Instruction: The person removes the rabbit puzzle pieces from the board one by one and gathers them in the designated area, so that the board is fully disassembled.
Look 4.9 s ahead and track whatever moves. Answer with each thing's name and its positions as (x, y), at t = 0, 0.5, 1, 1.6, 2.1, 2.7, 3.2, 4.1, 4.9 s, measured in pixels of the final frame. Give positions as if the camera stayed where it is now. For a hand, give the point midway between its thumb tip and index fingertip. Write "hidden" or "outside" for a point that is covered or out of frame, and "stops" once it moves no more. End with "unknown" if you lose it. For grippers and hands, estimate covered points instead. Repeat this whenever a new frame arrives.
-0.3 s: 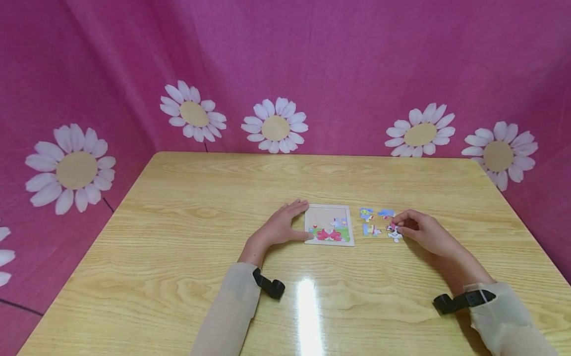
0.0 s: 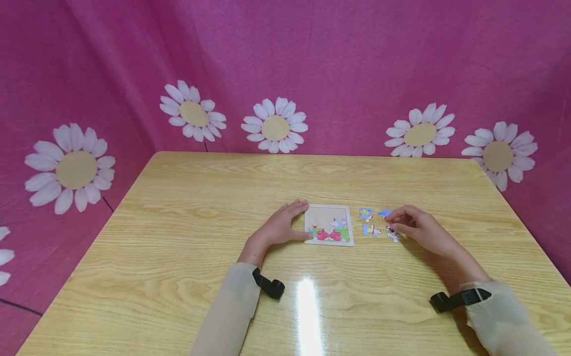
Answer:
pale blue and green puzzle piece: (340, 223) (340, 223) (340, 223) (339, 223) (339, 223) (339, 223) (340, 223) (345, 224) (379, 227)
right hand: (389, 220) (352, 218) (340, 219) (340, 219) (340, 219) (341, 218) (341, 219) (347, 217) (378, 220)

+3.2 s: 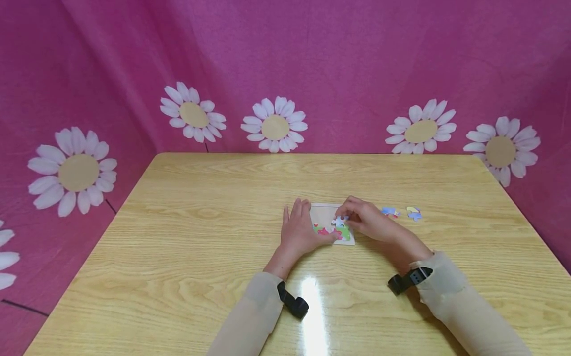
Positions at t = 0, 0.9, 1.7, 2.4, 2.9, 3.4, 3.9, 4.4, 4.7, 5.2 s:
pale blue and green puzzle piece: (340, 222) (345, 222) (379, 225) (407, 228) (416, 230) stops
right hand: (342, 217) (347, 215) (379, 218) (408, 221) (416, 223) (414, 222) (415, 221) (415, 222) (415, 223) (401, 221)

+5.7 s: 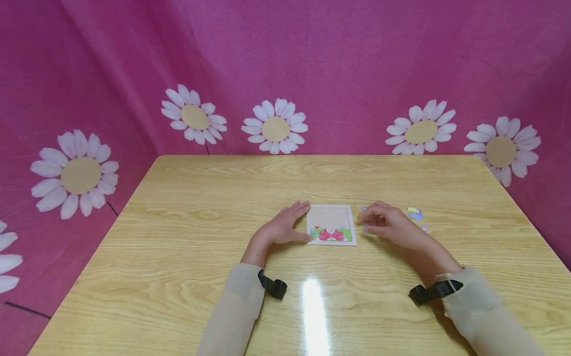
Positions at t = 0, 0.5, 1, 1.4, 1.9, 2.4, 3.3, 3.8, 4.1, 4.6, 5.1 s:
green corner puzzle piece with red-tipped tab: (318, 234) (318, 234) (317, 234) (315, 234) (316, 234) (317, 231) (349, 233) (365, 238) (373, 243) (374, 246) (375, 247)
right hand: (360, 223) (327, 228) (321, 230) (320, 229) (320, 226) (322, 223) (352, 226) (369, 231) (375, 235) (376, 239) (378, 242)

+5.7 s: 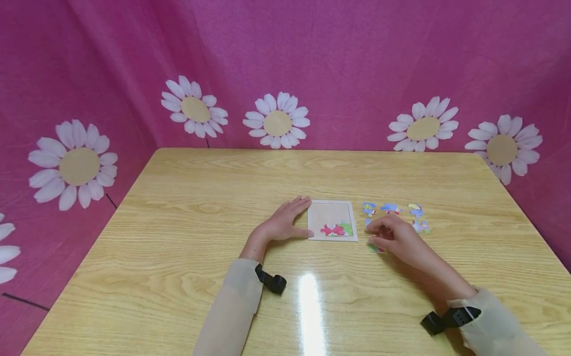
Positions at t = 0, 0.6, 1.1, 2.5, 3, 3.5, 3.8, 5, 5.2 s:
red and white puzzle piece: (332, 230) (332, 230) (330, 230) (331, 230) (347, 231) (368, 234) (381, 238) (402, 244) (402, 245)
right hand: (368, 233) (337, 224) (334, 226) (335, 224) (350, 225) (369, 229) (382, 231) (402, 238) (402, 238)

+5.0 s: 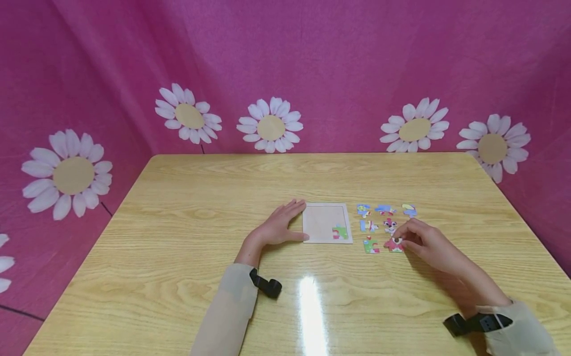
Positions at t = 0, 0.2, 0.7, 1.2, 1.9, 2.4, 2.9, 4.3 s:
green corner puzzle piece with red patch: (340, 233) (340, 233) (340, 233) (340, 233) (340, 233) (340, 232) (339, 232) (371, 234)
right hand: (396, 238) (396, 238) (392, 236) (364, 232) (339, 228) (341, 228) (344, 226) (375, 227)

